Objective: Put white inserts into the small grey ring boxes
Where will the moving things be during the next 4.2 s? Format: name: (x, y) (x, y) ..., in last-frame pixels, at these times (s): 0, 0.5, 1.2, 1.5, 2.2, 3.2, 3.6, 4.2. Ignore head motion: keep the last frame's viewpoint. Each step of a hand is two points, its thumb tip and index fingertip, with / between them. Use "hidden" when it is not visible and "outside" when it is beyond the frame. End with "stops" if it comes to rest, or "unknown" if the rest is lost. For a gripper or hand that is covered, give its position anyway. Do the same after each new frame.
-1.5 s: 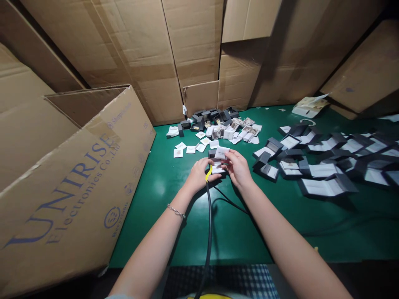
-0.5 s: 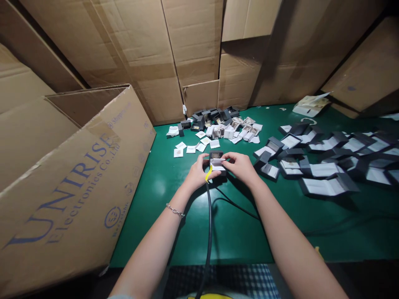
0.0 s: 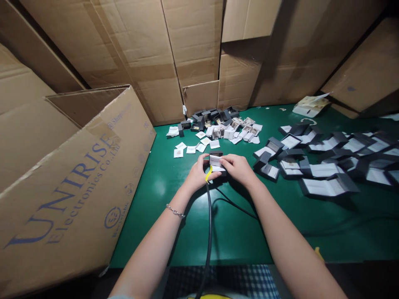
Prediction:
small grey ring box: (216, 164) (217, 164) (217, 165) (219, 165) (222, 167) (225, 154) (245, 150) (259, 153)
white insert: (216, 160) (216, 159) (217, 161) (217, 162) (221, 167) (225, 155) (244, 151) (259, 154)
left hand: (220, 174)/(209, 154) (220, 174)/(206, 150) (221, 178)/(207, 151) (222, 179)/(208, 151) (224, 183)/(208, 150) (213, 172)/(214, 170) stops
right hand: (221, 160)/(216, 161) (223, 158)/(218, 160) (221, 156)/(219, 160) (222, 156)/(225, 162) (222, 160)/(220, 161) (213, 165)/(210, 161) (228, 160)/(227, 157) (236, 158)/(238, 157)

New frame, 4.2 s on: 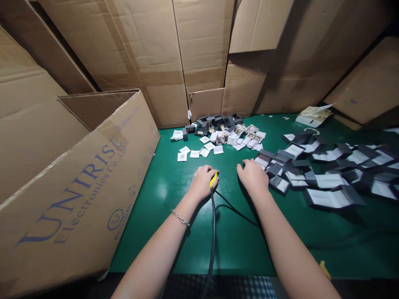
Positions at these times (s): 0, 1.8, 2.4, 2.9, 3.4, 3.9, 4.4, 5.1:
small grey ring box: (191, 130) (216, 160) (209, 166) (210, 163) (208, 164) (209, 161) (209, 159) (210, 157)
white insert: (204, 152) (204, 152) (204, 152) (185, 151) (185, 154) (188, 154) (204, 169) (212, 164)
left hand: (217, 177)/(219, 173) (171, 155)/(172, 150) (200, 153)/(198, 152) (181, 151)/(182, 151) (184, 156)/(178, 153) (184, 154)/(181, 155) (201, 164)/(197, 164) (213, 166)/(211, 166)
right hand: (240, 164)/(241, 164) (218, 174)/(213, 173) (209, 180)/(207, 179) (215, 174)/(209, 171) (214, 175)/(206, 169) (213, 175)/(206, 169) (214, 171)/(207, 168) (214, 166)/(212, 168)

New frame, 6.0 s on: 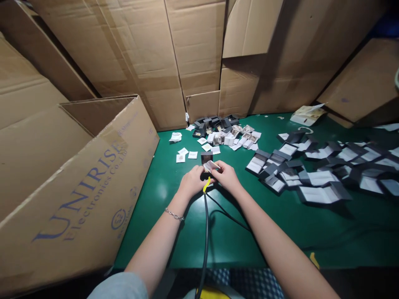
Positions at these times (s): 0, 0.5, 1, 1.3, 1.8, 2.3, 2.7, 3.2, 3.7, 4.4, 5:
small grey ring box: (207, 164) (209, 165) (213, 166) (213, 166) (213, 165) (213, 165) (213, 164) (214, 164) stops
left hand: (213, 181)/(205, 175) (212, 179)/(204, 175) (210, 177)/(210, 176) (211, 177)/(211, 179) (213, 178)/(213, 174) (214, 179)/(213, 176) (215, 179)/(212, 175) (215, 178)/(214, 173) (216, 179)/(214, 176) (218, 182)/(217, 179) (218, 179)/(218, 175)
right hand: (212, 171)/(210, 170) (212, 171)/(210, 171) (218, 170)/(213, 170) (217, 171)/(215, 172) (216, 170)/(215, 171) (217, 167)/(216, 168) (219, 165)/(217, 166) (220, 163)/(218, 160) (217, 164)/(216, 162) (214, 165)/(215, 166) (215, 166)/(215, 162)

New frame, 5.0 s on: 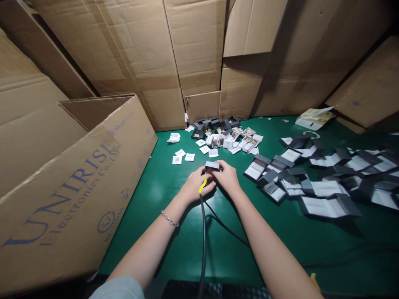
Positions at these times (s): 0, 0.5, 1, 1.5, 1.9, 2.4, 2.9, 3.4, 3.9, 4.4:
small grey ring box: (212, 170) (206, 169) stops
left hand: (214, 184)/(214, 179) (204, 174)/(207, 170) (202, 175)/(206, 170) (202, 175)/(205, 171) (205, 178)/(207, 172) (209, 185)/(209, 168) stops
right hand: (211, 169)/(212, 165) (210, 173)/(211, 169) (215, 176)/(207, 177) (212, 178)/(208, 181) (214, 178)/(205, 177) (211, 180)/(205, 179) (208, 179)/(204, 178) (207, 180)/(203, 177) (208, 179)/(205, 177) (210, 178)/(207, 176)

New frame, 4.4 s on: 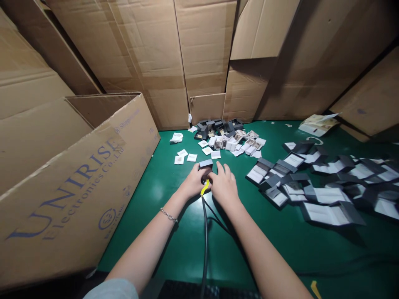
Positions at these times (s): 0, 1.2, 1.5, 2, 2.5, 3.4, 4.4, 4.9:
white insert: hidden hidden hidden hidden hidden (231, 147) (221, 168) (225, 172)
left hand: (213, 186)/(212, 170) (212, 185)/(213, 171) (213, 184)/(209, 174) (213, 186)/(204, 161) (213, 187)/(204, 156) (213, 182)/(198, 152) (216, 185)/(207, 157) (216, 185)/(207, 156)
right hand: (212, 179)/(209, 177) (212, 181)/(208, 178) (215, 182)/(206, 177) (215, 182)/(206, 171) (214, 180)/(207, 171) (228, 152)/(225, 147) (224, 166)/(223, 165) (223, 176)/(223, 165)

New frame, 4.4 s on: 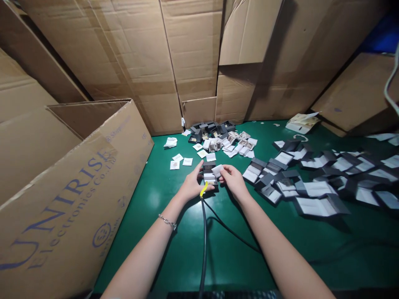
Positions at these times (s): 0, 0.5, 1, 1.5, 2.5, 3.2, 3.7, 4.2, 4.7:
right hand: (220, 169)/(219, 168) (220, 178)/(219, 168) (224, 170)/(218, 163) (221, 172)/(216, 169) (216, 175)/(210, 168) (217, 174)/(215, 174) (216, 173)/(215, 174) (216, 172)/(215, 174) (217, 170)/(219, 176)

